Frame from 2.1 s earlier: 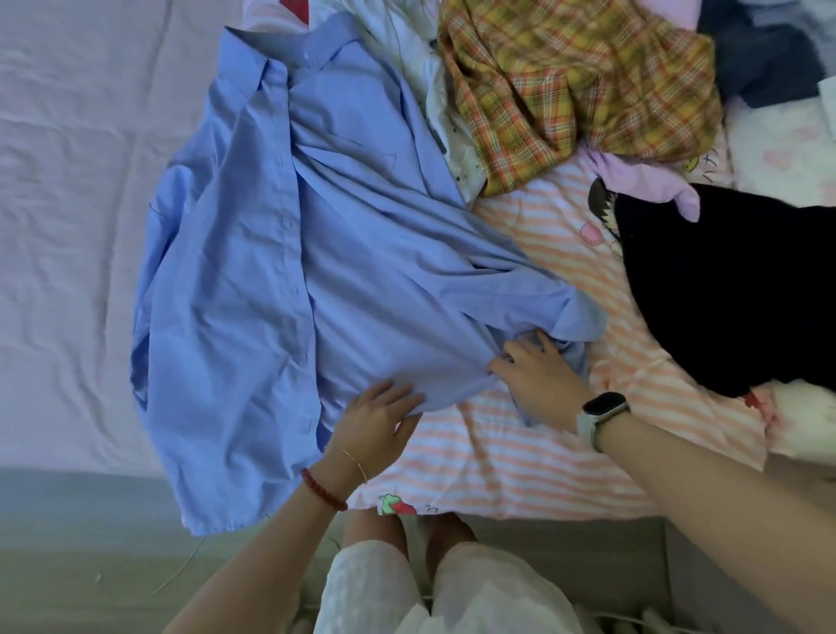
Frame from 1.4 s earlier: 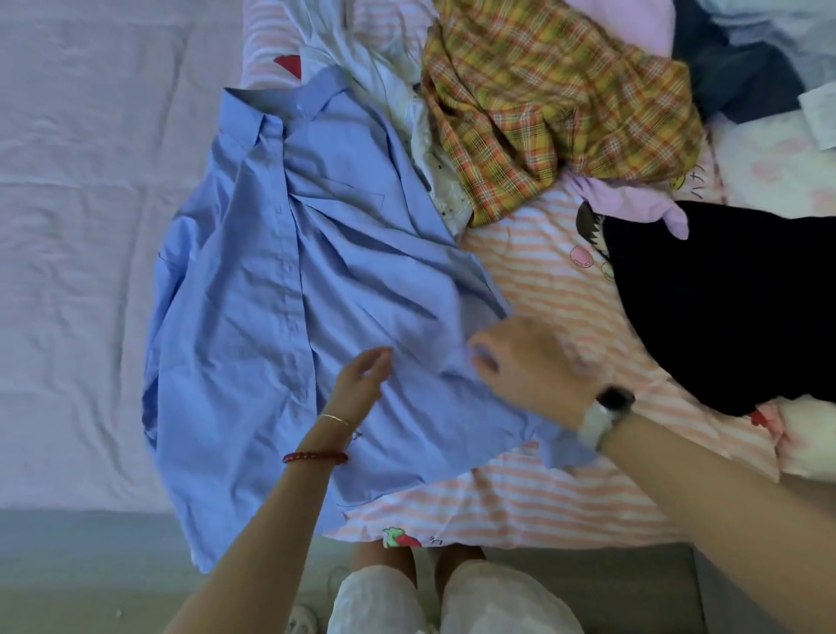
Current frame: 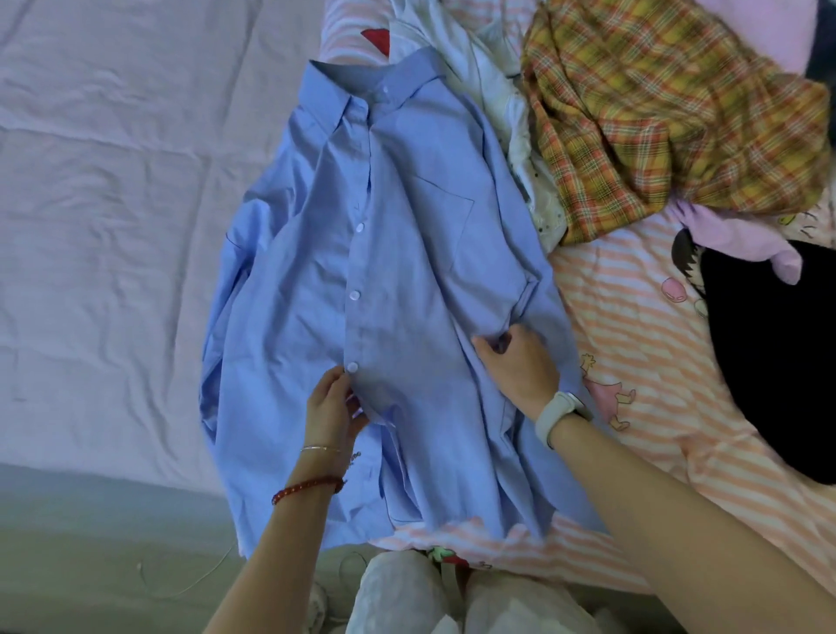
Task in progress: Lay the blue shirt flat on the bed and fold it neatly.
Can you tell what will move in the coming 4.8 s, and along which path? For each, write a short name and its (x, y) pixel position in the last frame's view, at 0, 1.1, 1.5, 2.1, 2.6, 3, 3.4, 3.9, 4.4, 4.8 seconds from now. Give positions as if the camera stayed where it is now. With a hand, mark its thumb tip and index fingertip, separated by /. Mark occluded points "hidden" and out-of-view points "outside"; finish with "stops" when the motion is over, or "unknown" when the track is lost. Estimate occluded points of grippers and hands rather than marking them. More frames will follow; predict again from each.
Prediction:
blue button-up shirt: (385, 314) (393, 321) (396, 325) (393, 318) (396, 255) (400, 252) (378, 258) (372, 266) (376, 286) (395, 289)
left hand: (354, 370)/(361, 375) (364, 426)/(372, 444) (402, 454)/(385, 442) (356, 208)/(357, 204) (392, 109)/(379, 85) (383, 83)/(377, 61) (347, 62)/(356, 73) (350, 44)/(357, 50) (360, 84)/(370, 74) (324, 255)/(333, 241)
right hand: (479, 334)/(501, 354) (586, 375)/(590, 387) (587, 398)/(600, 375) (485, 200)/(487, 178) (481, 119)/(492, 125) (502, 112)/(512, 86) (370, 185)/(378, 179) (355, 213)/(360, 212) (380, 249)/(381, 238) (363, 297)/(360, 294)

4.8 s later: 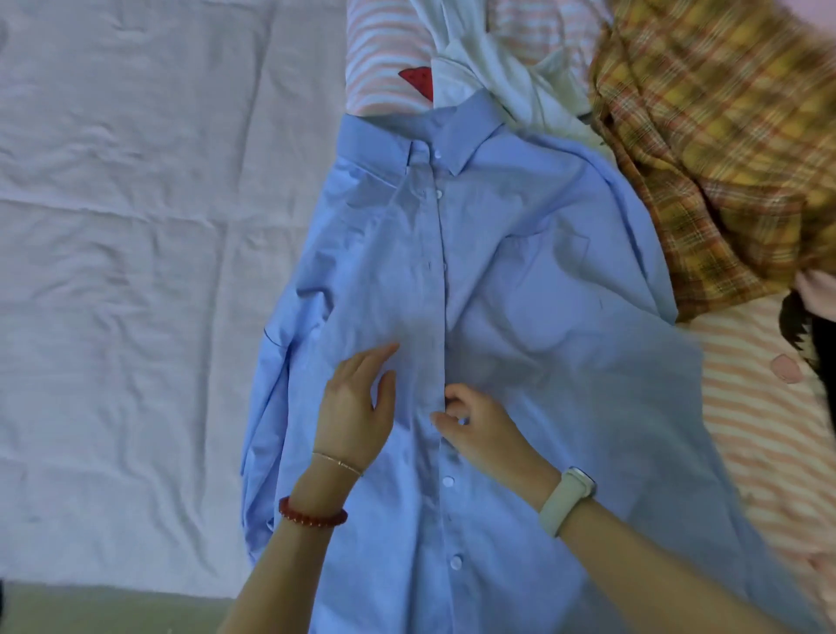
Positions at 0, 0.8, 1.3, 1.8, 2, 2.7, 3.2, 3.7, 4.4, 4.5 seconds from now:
blue button-up shirt: (457, 379) (466, 407) (471, 400) (466, 393) (457, 399) (550, 452) (605, 357) (686, 317) (567, 310) (563, 309)
left hand: (388, 371)/(393, 347) (441, 388)/(431, 336) (446, 385)/(434, 335) (451, 505)/(443, 451) (461, 505)/(453, 473) (814, 333)/(821, 272) (830, 252)/(803, 240) outside (829, 251)/outside (820, 254)/(825, 200)
right hand: (433, 413)/(430, 412) (448, 539)/(453, 554) outside (572, 568)/(561, 544) (738, 528)/(731, 499) outside outside outside outside outside

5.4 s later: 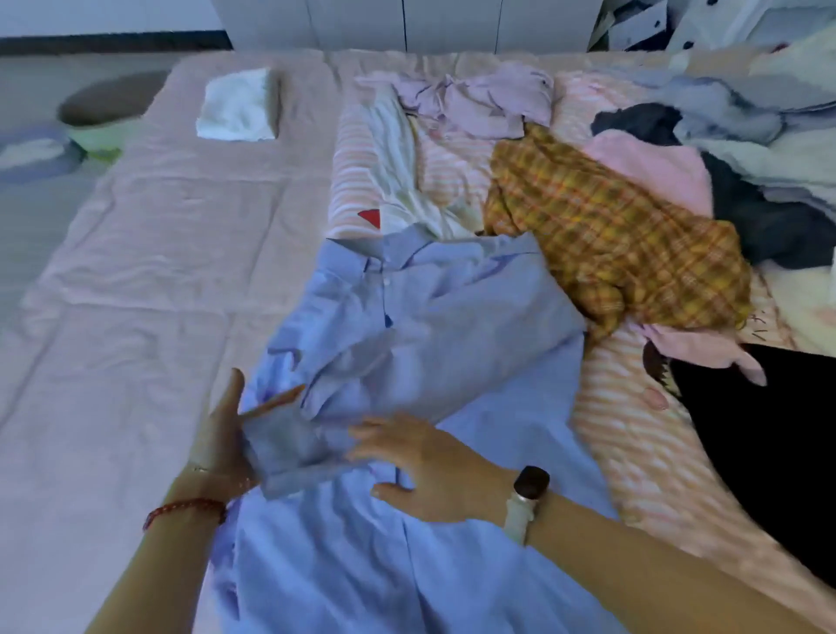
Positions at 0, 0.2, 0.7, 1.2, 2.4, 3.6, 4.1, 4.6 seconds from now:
blue button-up shirt: (411, 425) (391, 461) (387, 463) (400, 421) (409, 442) (372, 434) (325, 442) (410, 449)
left hand: (252, 357)/(335, 381) (295, 452)/(297, 454) (266, 429)/(266, 418) (442, 274)/(440, 262) (278, 401)/(263, 387) (153, 533)/(138, 559) (165, 438)/(167, 413) (308, 376)/(315, 355)
right hand: (375, 473)/(355, 442) (397, 461)/(383, 428) (454, 372)/(457, 351) (518, 323)/(530, 324) (451, 398)/(452, 368) (227, 519)/(208, 521) (193, 481)/(196, 481) (428, 459)/(456, 451)

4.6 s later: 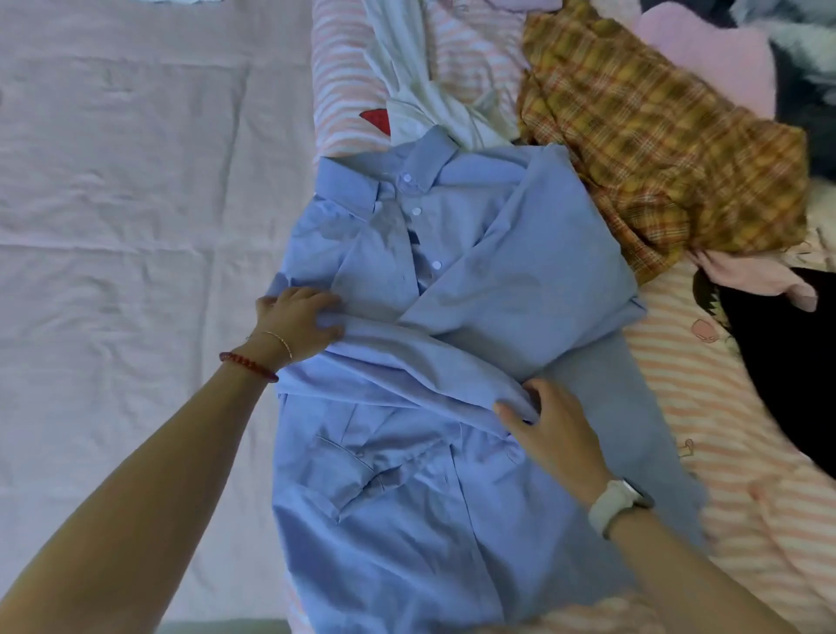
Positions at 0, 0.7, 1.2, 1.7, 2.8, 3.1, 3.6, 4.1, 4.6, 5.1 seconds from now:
blue button-up shirt: (464, 392) (468, 394) (472, 380) (460, 360) (455, 306) (450, 311) (460, 334) (477, 446) (476, 452) (486, 454)
left hand: (338, 318)/(341, 292) (315, 223)/(308, 255) (338, 266)/(329, 236) (320, 234)/(308, 254) (371, 183)/(372, 183) (323, 194)/(306, 214) (310, 228)/(312, 222) (391, 496)/(380, 513) (452, 432)/(443, 408) (421, 385)/(407, 358)
right hand: (496, 405)/(520, 393) (607, 348)/(609, 362) (613, 373)/(621, 355) (499, 303)/(506, 303) (492, 183)/(484, 161) (490, 140)/(510, 157) (528, 179)/(531, 202) (639, 412)/(628, 406) (526, 413)/(508, 384) (545, 387)/(523, 371)

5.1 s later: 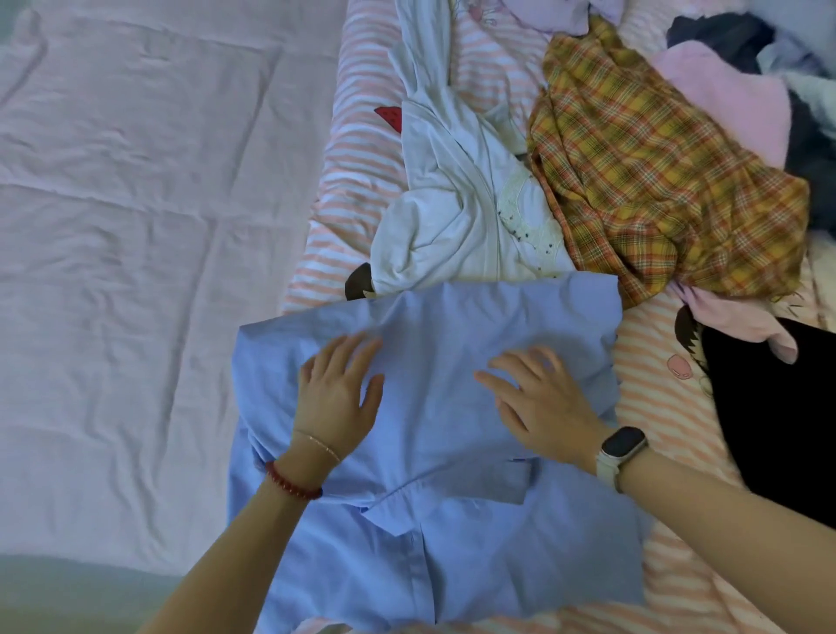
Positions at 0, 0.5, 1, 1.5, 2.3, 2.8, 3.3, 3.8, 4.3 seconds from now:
blue button-up shirt: (438, 451) (435, 432) (435, 423) (444, 377) (436, 406) (447, 412) (439, 410) (433, 408) (440, 407)
left hand: (380, 372)/(374, 346) (291, 326)/(281, 307) (292, 357)/(286, 327) (288, 250)/(269, 245) (271, 490)/(293, 440) (283, 306)/(274, 307) (208, 316)/(207, 316) (423, 339)/(420, 313) (431, 321)/(408, 316)
right hand: (501, 392)/(485, 375) (545, 290)/(546, 276) (561, 304)/(546, 280) (661, 215)/(656, 220) (616, 520)/(605, 477) (501, 388)/(502, 344) (543, 373)/(549, 343) (591, 342)/(582, 333) (650, 332)/(649, 348)

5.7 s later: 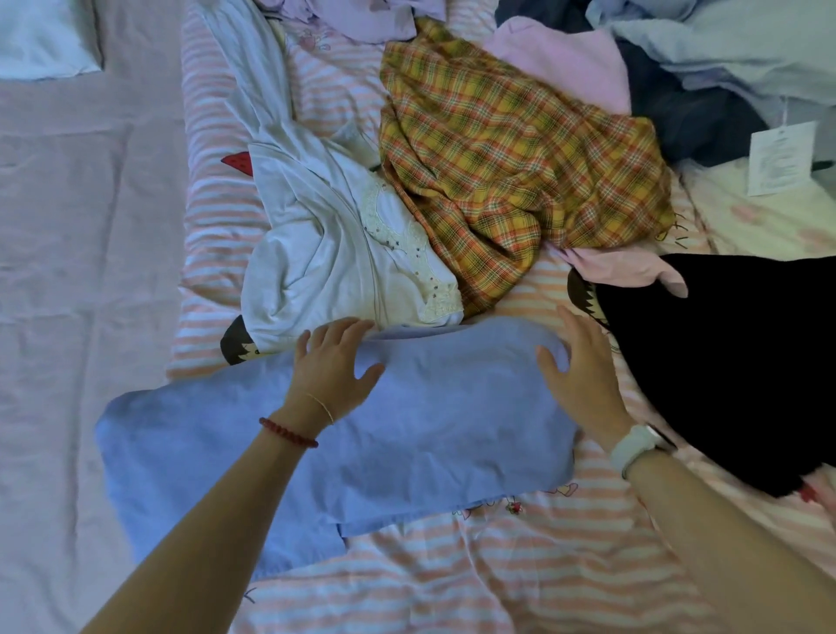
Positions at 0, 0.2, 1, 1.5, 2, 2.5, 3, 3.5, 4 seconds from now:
blue button-up shirt: (346, 438) (339, 446) (347, 443) (345, 458) (347, 468) (355, 450) (353, 441) (357, 441) (353, 449)
left hand: (380, 362)/(370, 319) (408, 436)/(405, 381) (404, 388)/(388, 333) (372, 421)/(370, 391) (362, 419)/(372, 420) (385, 385)/(375, 360) (428, 360)/(423, 342) (462, 449)/(439, 387) (456, 440)/(445, 386)
right hand: (538, 347)/(555, 306) (532, 406)/(562, 368) (475, 363)/(471, 333) (473, 393)/(487, 404) (478, 379)/(476, 379) (521, 333)/(548, 361) (519, 353)/(522, 328) (529, 343)/(529, 342) (516, 366)/(529, 337)

